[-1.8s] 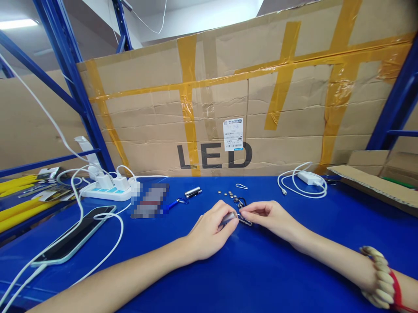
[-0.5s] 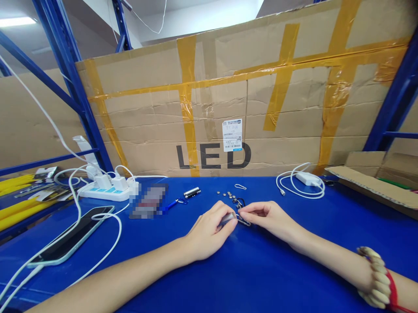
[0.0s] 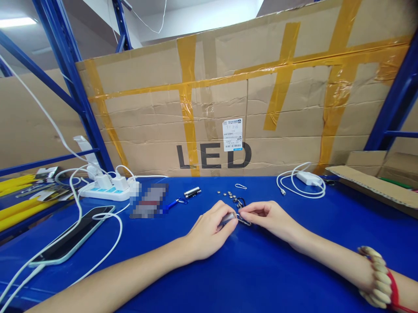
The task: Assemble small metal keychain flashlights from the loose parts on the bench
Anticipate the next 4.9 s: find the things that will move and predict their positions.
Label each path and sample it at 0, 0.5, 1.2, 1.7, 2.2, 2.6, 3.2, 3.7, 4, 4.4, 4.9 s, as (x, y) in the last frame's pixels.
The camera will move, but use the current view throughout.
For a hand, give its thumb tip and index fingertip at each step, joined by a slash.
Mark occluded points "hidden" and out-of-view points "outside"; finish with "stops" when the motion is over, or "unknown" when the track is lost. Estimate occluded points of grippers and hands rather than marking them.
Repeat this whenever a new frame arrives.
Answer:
silver flashlight body: (227, 218) (227, 219) (227, 219) (227, 219) (227, 219) (227, 219) (232, 218) (231, 217) (234, 219) (234, 230) (239, 234)
left hand: (236, 219)/(236, 223) (236, 220)/(236, 223) (237, 220)/(237, 223) (236, 220)/(236, 223) (237, 221)/(237, 224) (237, 221)/(236, 225) (238, 220)/(243, 225) (236, 218)/(241, 224) (237, 220)/(242, 228) (241, 231)/(244, 238) (242, 237)/(248, 240)

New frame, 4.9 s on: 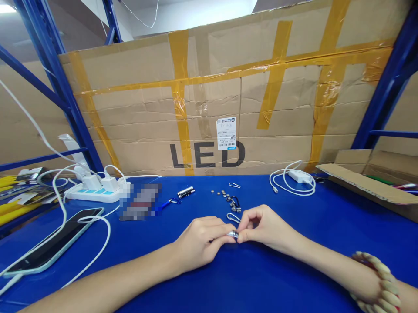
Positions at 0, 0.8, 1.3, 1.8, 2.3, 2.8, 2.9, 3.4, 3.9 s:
silver flashlight body: (231, 234) (229, 229) (228, 227) (223, 221) (219, 218) (219, 217) (218, 217) (220, 216) (220, 222)
left hand: (233, 237)/(240, 240) (233, 231)/(243, 227) (232, 230)/(240, 225) (230, 224)/(236, 216) (229, 220)/(234, 214) (229, 219)/(232, 216) (228, 218)/(231, 215) (229, 219)/(231, 216) (227, 223)/(224, 227)
right hand: (233, 242)/(239, 237) (231, 239)/(236, 235) (230, 237)/(238, 234) (228, 224)/(237, 230) (228, 214)/(236, 229) (232, 215)/(233, 215) (232, 217)/(234, 217) (231, 217)/(229, 215) (232, 221)/(237, 227)

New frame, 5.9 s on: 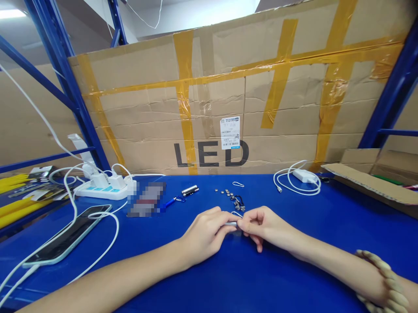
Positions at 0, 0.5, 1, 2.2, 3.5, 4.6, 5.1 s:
silver flashlight body: (231, 224) (230, 218) (215, 208) (222, 216) (227, 214) (226, 210) (203, 205)
end cap with silver carabiner clip: (238, 217) (238, 217) (237, 215) (234, 226) (240, 204) (233, 206) (212, 209)
left hand: (234, 225)/(243, 225) (234, 221)/(241, 219) (226, 210)/(226, 203) (235, 215)/(225, 230) (236, 216)/(232, 217) (231, 211)/(234, 217) (206, 205)/(202, 203)
right hand: (231, 225)/(246, 235) (233, 215)/(246, 231) (240, 219)/(240, 213) (236, 228)/(231, 226) (244, 209)/(234, 205) (239, 209)/(225, 197) (238, 218)/(228, 201)

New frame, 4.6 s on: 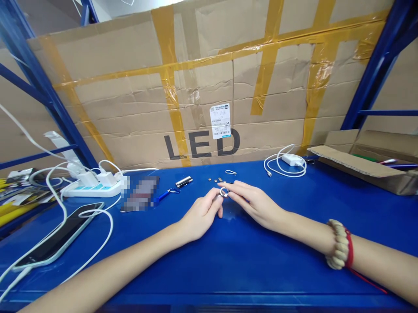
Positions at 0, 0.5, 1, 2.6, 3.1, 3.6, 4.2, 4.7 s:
silver flashlight body: (217, 197) (197, 195) (157, 208) (159, 203) stops
end cap with silver carabiner clip: (224, 192) (206, 197) hidden (171, 194) stops
black flashlight body: (185, 183) (185, 183) (185, 183) hidden hidden (188, 181) (197, 176) (216, 182)
left hand: (222, 197)/(226, 203) (199, 194)/(196, 193) (174, 191)/(179, 193) unknown
right hand: (230, 195)/(217, 185) (230, 203)/(220, 189) (230, 207)/(220, 196) (243, 193)/(242, 189) (242, 188)/(239, 185) (231, 197)/(224, 185) (233, 181)/(234, 180) (227, 175)/(228, 172)

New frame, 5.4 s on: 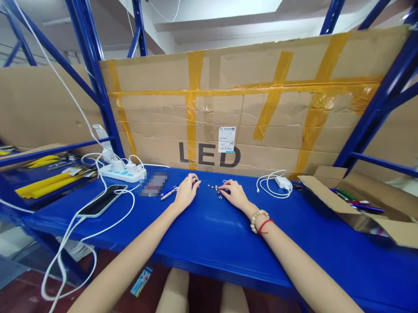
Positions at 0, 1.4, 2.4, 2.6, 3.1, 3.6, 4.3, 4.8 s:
black flashlight body: (195, 181) (209, 192) (210, 191) (210, 192) stops
left hand: (199, 182)/(199, 181) (214, 197)/(213, 194) (211, 194)/(213, 193) (210, 194)/(212, 193) (211, 195)/(212, 193) (207, 191)/(210, 193) (209, 192)/(209, 192) (211, 195)/(210, 194)
right hand: (220, 192)/(219, 191) (221, 194)/(224, 194) (211, 188)/(211, 189) (210, 190)/(211, 191) (210, 193)/(211, 194) (216, 198)/(217, 195) (216, 197)/(215, 192) (216, 197)/(215, 196)

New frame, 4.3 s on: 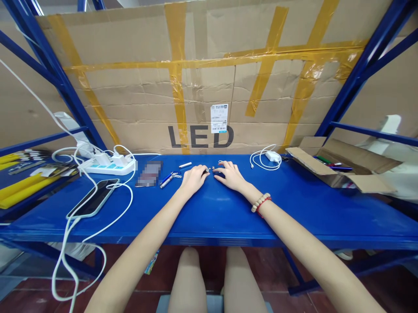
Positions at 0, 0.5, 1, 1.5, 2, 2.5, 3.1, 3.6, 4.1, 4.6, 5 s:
right hand: (215, 176)/(213, 171) (215, 176)/(213, 175) (215, 177)/(215, 178) (213, 178)/(213, 179) (213, 166)/(211, 167) (210, 171)/(208, 171) (210, 175)/(208, 169) (208, 181)/(207, 167) (213, 174)/(212, 169) stops

